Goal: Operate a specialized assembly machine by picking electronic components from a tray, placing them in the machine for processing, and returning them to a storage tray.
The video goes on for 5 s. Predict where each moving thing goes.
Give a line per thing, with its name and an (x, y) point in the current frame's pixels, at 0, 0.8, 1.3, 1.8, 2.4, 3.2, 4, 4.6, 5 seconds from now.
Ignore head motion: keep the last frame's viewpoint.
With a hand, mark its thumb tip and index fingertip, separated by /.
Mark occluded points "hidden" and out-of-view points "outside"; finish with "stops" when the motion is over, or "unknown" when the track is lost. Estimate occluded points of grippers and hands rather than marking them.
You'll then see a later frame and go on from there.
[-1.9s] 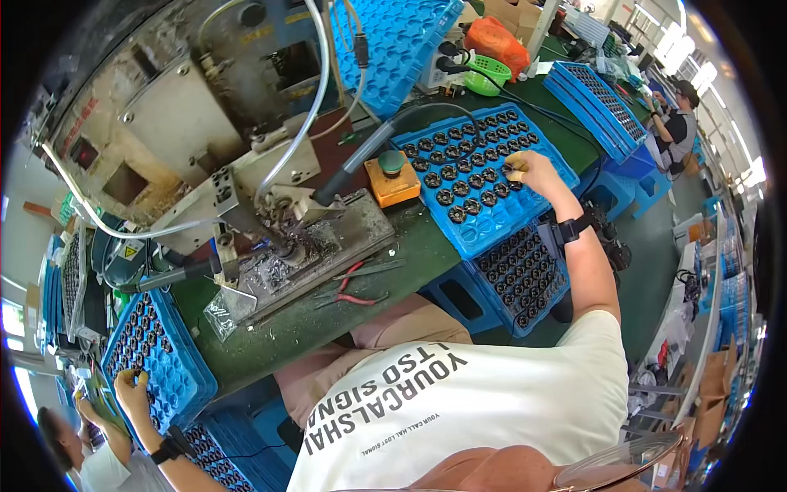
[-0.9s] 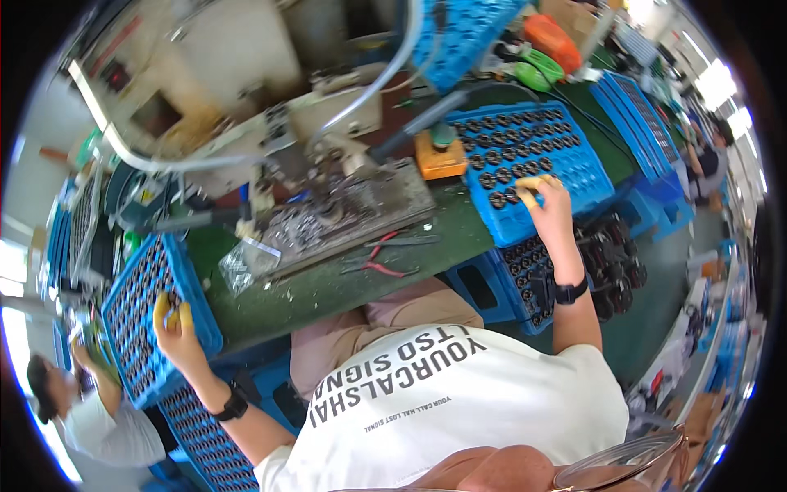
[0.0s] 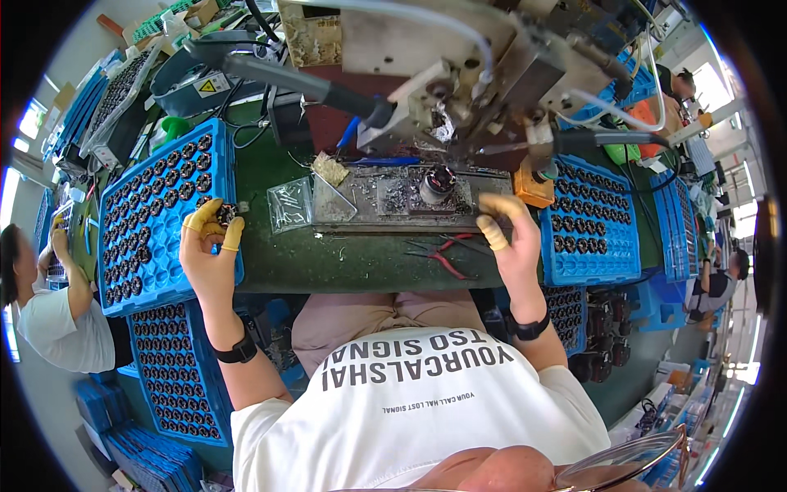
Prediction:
round black electronic component: (440, 178) (500, 200) (503, 213) (517, 240) (508, 241) (496, 242) hidden hidden hidden
round black electronic component: (226, 215) (417, 179) (430, 177) (430, 172) (294, 248) (307, 260) (439, 230) (405, 257) (362, 254)
dark metal tweezers: hidden hidden hidden hidden hidden (523, 181) (480, 169) (472, 171) (490, 174)
left hand: (236, 222)/(220, 202) (440, 197)/(429, 159) (440, 197)/(424, 154) (440, 191)/(423, 153) (309, 248)/(280, 235) (319, 263)/(293, 247) (432, 248)/(437, 210) (407, 271)/(402, 239) (372, 266)/(358, 241)
right hand: (476, 218)/(482, 201) (484, 218)/(501, 182) (486, 239)/(500, 191) (508, 251)/(524, 228) (479, 251)/(483, 238) (521, 197)/(531, 176) (482, 187)/(486, 173) (487, 170)/(490, 158) (495, 190)/(496, 181)

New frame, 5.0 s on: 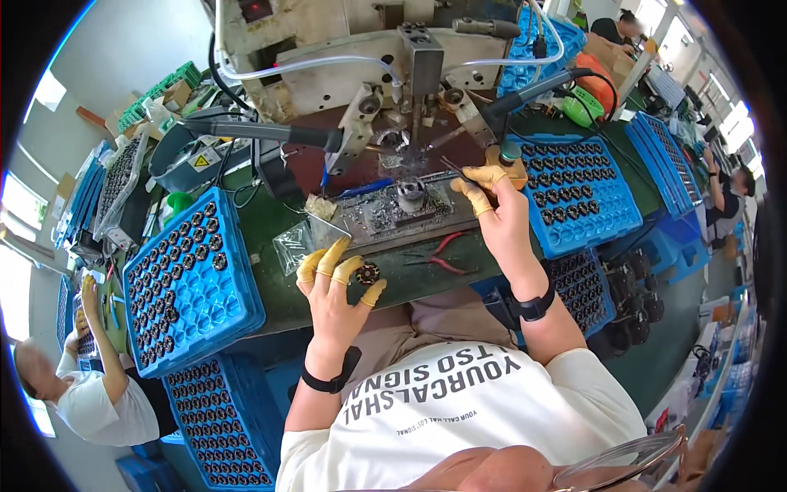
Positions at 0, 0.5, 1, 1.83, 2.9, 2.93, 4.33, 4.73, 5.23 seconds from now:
round black electronic component: (366, 273) (373, 275) (363, 278) (352, 243) (413, 194) stops
round black electronic component: (170, 312) (170, 312) (170, 312) (170, 312) (170, 312) (170, 312) (173, 311) (201, 277) (214, 267)
dark metal tweezers: (459, 171) (443, 161) (467, 158) (445, 197) (468, 188) stops
left hand: (378, 283)/(359, 261) (384, 284)/(366, 262) (377, 286)/(358, 265) (363, 253)/(343, 231) (428, 208)/(398, 176) (427, 207)/(398, 176) (182, 312)/(169, 307) (219, 285)/(197, 262) (225, 277)/(206, 261)
right hand: (467, 184)/(466, 176) (454, 178)/(454, 166) (481, 171)/(478, 160) (456, 203)/(451, 197) (495, 196)/(492, 179) (496, 193)/(493, 177) (534, 192)/(536, 171) (538, 202)/(538, 184) (530, 241)/(532, 219)

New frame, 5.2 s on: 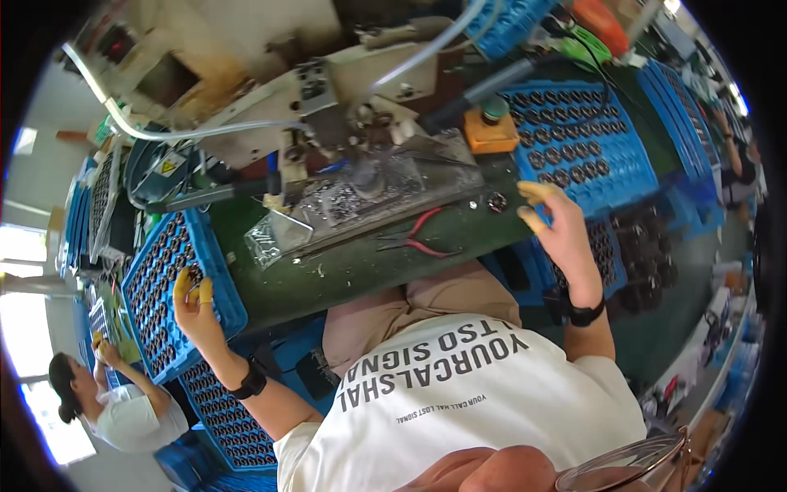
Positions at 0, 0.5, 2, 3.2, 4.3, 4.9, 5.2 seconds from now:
round black electronic component: (497, 202) (516, 196) hidden hidden hidden hidden hidden
round black electronic component: (366, 172) (366, 172) (385, 164) (494, 179) (497, 121) (616, 157) (606, 159)
round black electronic component: (193, 277) (187, 293) (196, 280) (362, 173) stops
round black electronic component: (163, 354) (163, 354) (163, 354) (163, 354) (167, 367) (154, 357) (169, 308)
left hand: (205, 284)/(185, 272) (196, 287)/(179, 277) (213, 280)/(189, 273) (388, 181)/(355, 151) (174, 352)/(167, 351) (157, 347)/(148, 345) (172, 301)/(158, 291)
right hand: (522, 212)/(523, 185) (519, 206)/(525, 180) (381, 181)/(390, 142) (485, 190)/(501, 160) (501, 125)/(510, 98) (607, 162)/(614, 147) (604, 150)/(606, 135)

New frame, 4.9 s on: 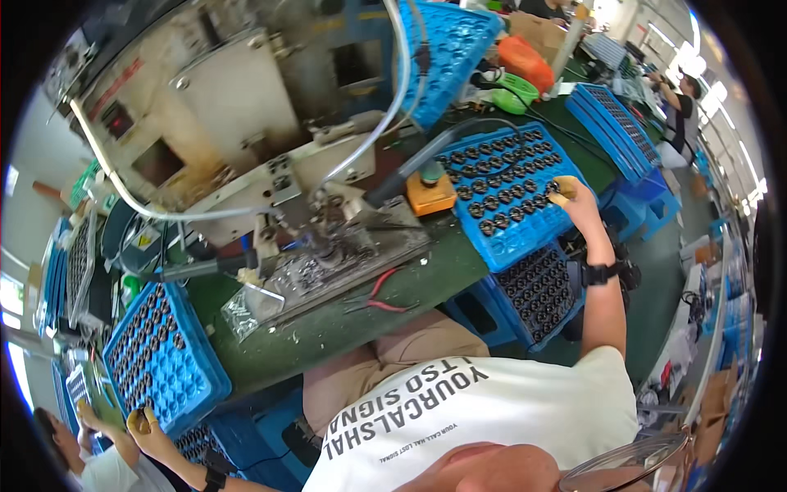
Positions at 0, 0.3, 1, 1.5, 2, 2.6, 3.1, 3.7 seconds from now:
round black electronic component: (325, 244) (325, 244) (325, 244) (325, 244) (325, 244) (331, 241) (426, 233) (423, 196)
round black electronic component: (141, 422) (155, 374) (166, 354) (165, 349) (166, 362) (174, 355) (337, 240) (343, 231)
left hand: (143, 412)/(134, 409) (157, 367)/(142, 357) (174, 349)/(157, 347) (174, 349)/(158, 347) (172, 363)/(155, 359) (180, 357)/(163, 350) (340, 256)/(313, 233) (345, 255)/(305, 223)
right hand: (548, 195)/(553, 180) (545, 185)/(546, 170) (535, 172)/(535, 157) (425, 273)/(425, 264) (423, 280)/(423, 274) (337, 254)/(340, 220) (418, 251)/(426, 218) (425, 204)/(426, 178)

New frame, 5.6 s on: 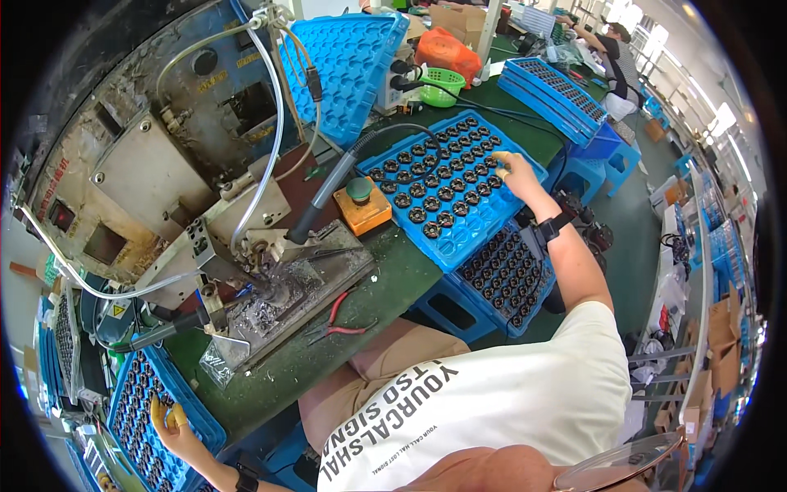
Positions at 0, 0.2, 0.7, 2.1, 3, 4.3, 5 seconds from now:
round black electronic component: (273, 287) (273, 287) (273, 287) (273, 287) (273, 287) (346, 275) (369, 216)
round black electronic component: (168, 415) (170, 414) (175, 406) (181, 385) (187, 397) (272, 288) (274, 290)
left hand: (174, 407)/(154, 396) (173, 406)/(153, 397) (184, 399)/(165, 393) (191, 378)/(171, 375) (199, 396)/(176, 390) (290, 291)/(261, 272) (265, 332)/(211, 309)
right hand: (498, 170)/(492, 156) (509, 168)/(501, 153) (383, 303)/(365, 302) (368, 269)/(351, 256) (350, 270)/(340, 276) (347, 292)/(345, 262) (369, 223)/(364, 201)

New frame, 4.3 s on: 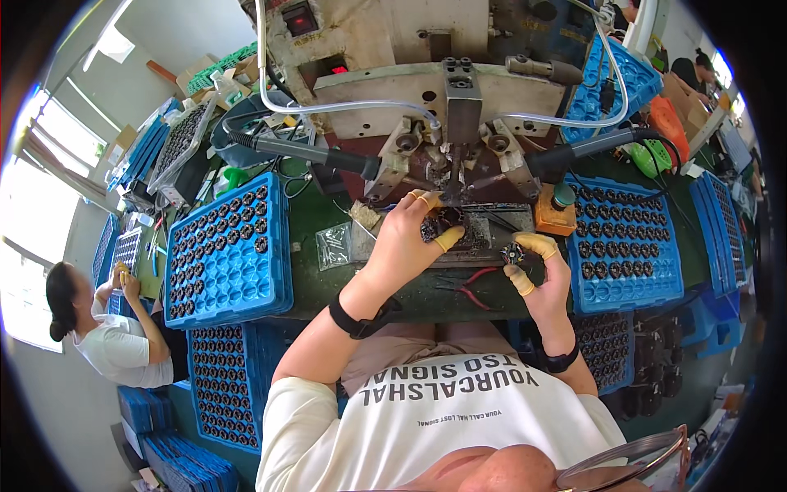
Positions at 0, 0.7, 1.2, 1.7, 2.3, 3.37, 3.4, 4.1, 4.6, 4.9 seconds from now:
round black electronic component: (514, 253) (554, 219) (601, 224) (664, 271) (668, 277) (655, 267) stops
round black electronic component: (445, 219) (447, 222) (449, 224) (449, 224) (449, 224) (449, 224) (449, 224) (449, 224) (489, 222) (526, 240)
round black electronic component: hidden hidden (201, 282) (221, 265) (247, 257) hidden hidden (275, 256) (353, 234) (444, 216)
left hand: (457, 231)/(444, 199) (414, 249)/(379, 198) (211, 283)/(202, 280) (228, 265)/(214, 246) (259, 257)/(246, 235) (277, 250)/(262, 241) (276, 250)/(261, 242) (283, 261)/(270, 247) (363, 244)/(347, 218) (457, 229)/(440, 197)
right hand: (504, 267)/(519, 243) (548, 225)/(557, 205) (595, 225)/(600, 206) (661, 270)/(669, 264) (666, 274)/(674, 263) (506, 282)/(514, 261) (506, 282)/(515, 261) (469, 254)/(489, 214) (477, 237)/(492, 208) (512, 253)/(530, 226)

